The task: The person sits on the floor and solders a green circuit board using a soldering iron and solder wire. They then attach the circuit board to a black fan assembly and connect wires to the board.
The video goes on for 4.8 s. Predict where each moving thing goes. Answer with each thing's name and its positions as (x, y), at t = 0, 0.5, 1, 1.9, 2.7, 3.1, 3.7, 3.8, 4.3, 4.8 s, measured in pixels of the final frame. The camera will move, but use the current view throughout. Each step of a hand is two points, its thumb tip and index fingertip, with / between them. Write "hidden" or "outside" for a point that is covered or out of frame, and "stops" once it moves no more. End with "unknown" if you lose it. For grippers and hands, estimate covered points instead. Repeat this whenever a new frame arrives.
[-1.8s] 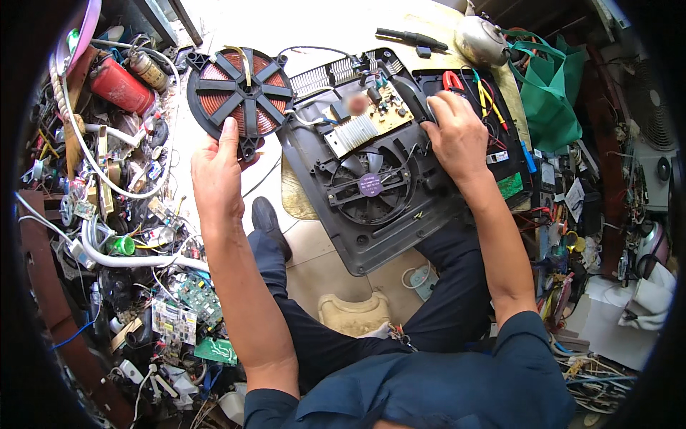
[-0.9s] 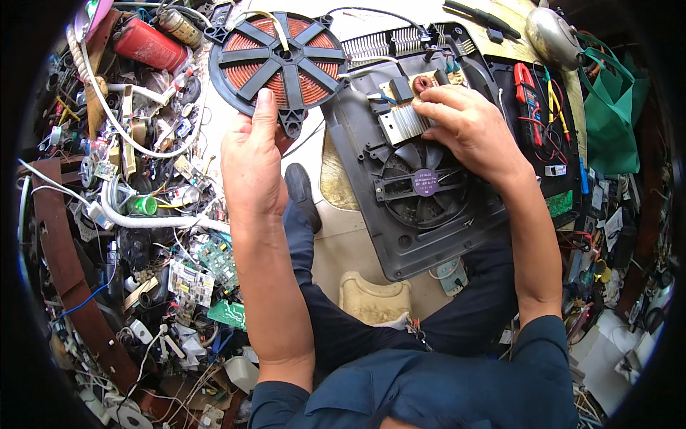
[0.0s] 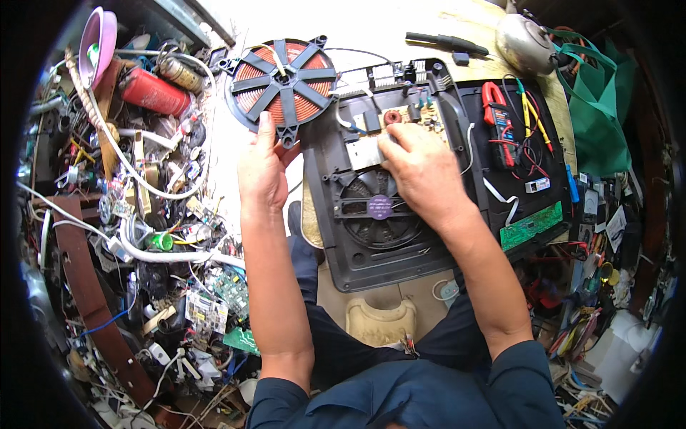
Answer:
round copper induction coil: (282, 83) (295, 77) (301, 61) (341, 53) stops
left hand: (263, 118)/(276, 112) (255, 105)/(265, 99) (256, 73)/(272, 71) (284, 71)/(272, 74) (400, 163)/(393, 154) (400, 163)/(392, 156) unknown
right hand: (397, 158)/(389, 145) (395, 162)/(391, 145) (398, 165)/(389, 143) (397, 166)/(390, 150) (398, 70)/(417, 67) (416, 60)/(426, 65) (413, 59)/(417, 61) (413, 59)/(416, 61) (417, 62)/(419, 63) (419, 62)/(424, 62)

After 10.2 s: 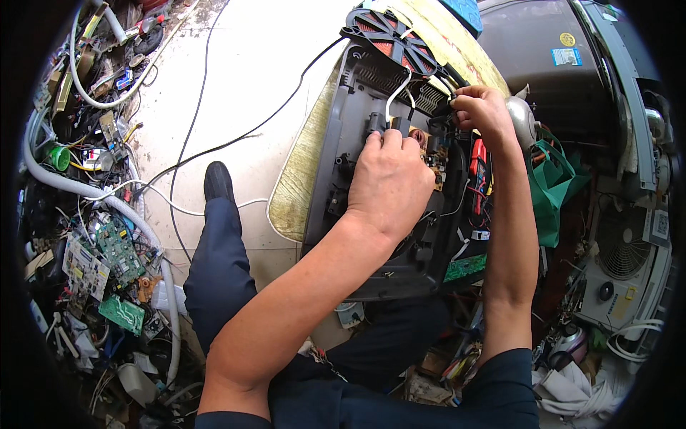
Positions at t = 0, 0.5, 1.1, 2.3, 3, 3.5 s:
black induction cooker base with fan and circuit board: (390, 179) (390, 179) (391, 179) (394, 190) (409, 193) (400, 190)
left hand: (403, 175)/(404, 173) (403, 174)/(404, 173) (402, 175)/(403, 172) (393, 169)/(397, 157) (391, 170)/(397, 157) (386, 171)/(395, 154)
right hand: (458, 101)/(452, 103) (455, 103)/(452, 103) (455, 101)/(451, 102) (463, 247)/(465, 241) (455, 239)/(462, 238) (438, 234)/(451, 227)

